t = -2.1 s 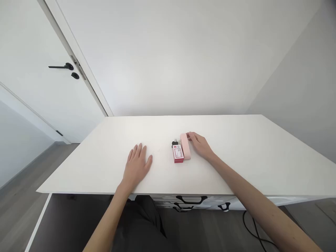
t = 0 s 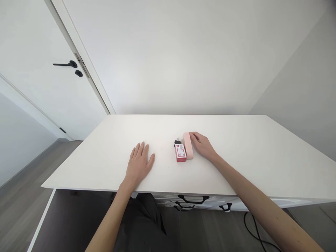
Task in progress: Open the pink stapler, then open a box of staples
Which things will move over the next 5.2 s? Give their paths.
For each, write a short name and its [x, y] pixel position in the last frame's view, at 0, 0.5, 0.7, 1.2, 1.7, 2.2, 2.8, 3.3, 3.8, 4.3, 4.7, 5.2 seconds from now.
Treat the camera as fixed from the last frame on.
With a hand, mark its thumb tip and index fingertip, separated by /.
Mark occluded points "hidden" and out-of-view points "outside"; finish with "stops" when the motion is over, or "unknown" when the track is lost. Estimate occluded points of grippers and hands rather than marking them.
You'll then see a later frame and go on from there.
red and white staple box: [181, 151] [181, 151] [181, 151] [180, 150] [178, 150] [133, 139] [124, 137] [116, 144] [119, 145] stops
red and white staple box: [181, 159] [181, 159] [181, 159] [181, 157] [179, 156] [135, 144] [121, 141] [126, 141] stops
red and white staple box: [181, 161] [181, 161] [181, 161] [182, 159] [179, 158] [137, 145] [119, 144] [132, 135] stops
black binder clips: [177, 142] [177, 142] [177, 142] [177, 142] [177, 142] [177, 142] [177, 142] [177, 142] [177, 142] [178, 143] [170, 140] [140, 136]
left hand: [153, 155]/[149, 146] [154, 155]/[151, 145] [165, 154]/[163, 143] [183, 160]/[183, 140] [181, 160]/[178, 139] [140, 145]/[128, 131] [129, 143]/[117, 136] [127, 144]/[109, 136] [133, 144]/[131, 138] [180, 154]/[182, 135] [173, 147]/[173, 133] [146, 142]/[138, 130]

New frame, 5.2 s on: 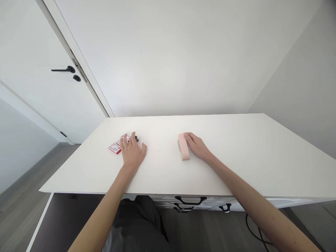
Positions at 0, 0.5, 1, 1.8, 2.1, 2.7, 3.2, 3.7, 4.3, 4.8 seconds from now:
left hand: [142, 144]/[134, 133] [146, 146]/[145, 134] [148, 146]/[150, 140] [175, 149]/[170, 152] [178, 154]/[174, 154] [178, 155]/[178, 152] [176, 154]/[177, 154] stops
right hand: [186, 135]/[182, 137] [179, 145]/[180, 141] [180, 150]/[175, 143] [175, 149]/[173, 146] [176, 145]/[173, 143] [179, 143]/[174, 142] [179, 144]/[173, 144] [178, 147]/[172, 148] stops

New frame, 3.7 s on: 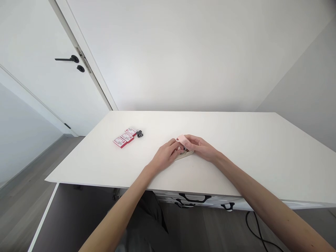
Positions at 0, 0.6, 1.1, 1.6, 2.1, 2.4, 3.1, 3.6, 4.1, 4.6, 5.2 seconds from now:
left hand: [181, 150]/[183, 152] [182, 151]/[184, 152] [182, 149]/[184, 152] [183, 153]/[186, 152] [184, 154]/[185, 155] [184, 152]/[185, 152] [162, 134]/[159, 137] [158, 136]/[156, 136] [159, 137]/[157, 137] [173, 145]/[172, 140] [176, 149]/[176, 143]
right hand: [186, 143]/[178, 143] [187, 145]/[178, 142] [187, 145]/[179, 144] [188, 142]/[179, 141] [187, 146]/[179, 147] [187, 145]/[179, 146] [186, 142]/[179, 140] [184, 141]/[179, 138] [181, 146]/[177, 140] [179, 151]/[178, 141] [178, 150]/[176, 146]

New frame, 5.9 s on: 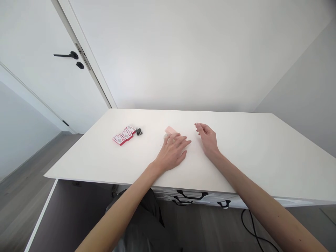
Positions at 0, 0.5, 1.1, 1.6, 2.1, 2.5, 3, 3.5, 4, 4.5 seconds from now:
pink stapler: [172, 134] [151, 124] [149, 126] stops
red and white staple box: [119, 140] [119, 140] [119, 140] [121, 143] [159, 147] [174, 142] [175, 146] [175, 147] [170, 139] [171, 138]
left hand: [185, 151]/[192, 143] [162, 139]/[162, 130] [125, 144]/[116, 133] [127, 147]/[117, 138] [162, 155]/[158, 139] [177, 154]/[170, 132] [171, 143]/[170, 139] [171, 144]/[169, 141] [166, 137]/[165, 137] [167, 139]/[166, 137]
right hand: [197, 125]/[195, 126] [194, 126]/[191, 128] [193, 128]/[190, 130] [192, 129]/[189, 131] [188, 136]/[183, 138] [182, 146]/[176, 146] [185, 147]/[177, 147] [186, 146]/[179, 148] [187, 137]/[181, 139] [183, 136]/[180, 137]

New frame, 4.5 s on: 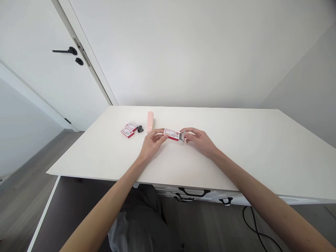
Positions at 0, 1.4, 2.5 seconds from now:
red and white staple box: [173, 135] [171, 133] [179, 141]
left hand: [168, 136]/[167, 134] [165, 134]/[164, 134] [174, 146]/[174, 137]

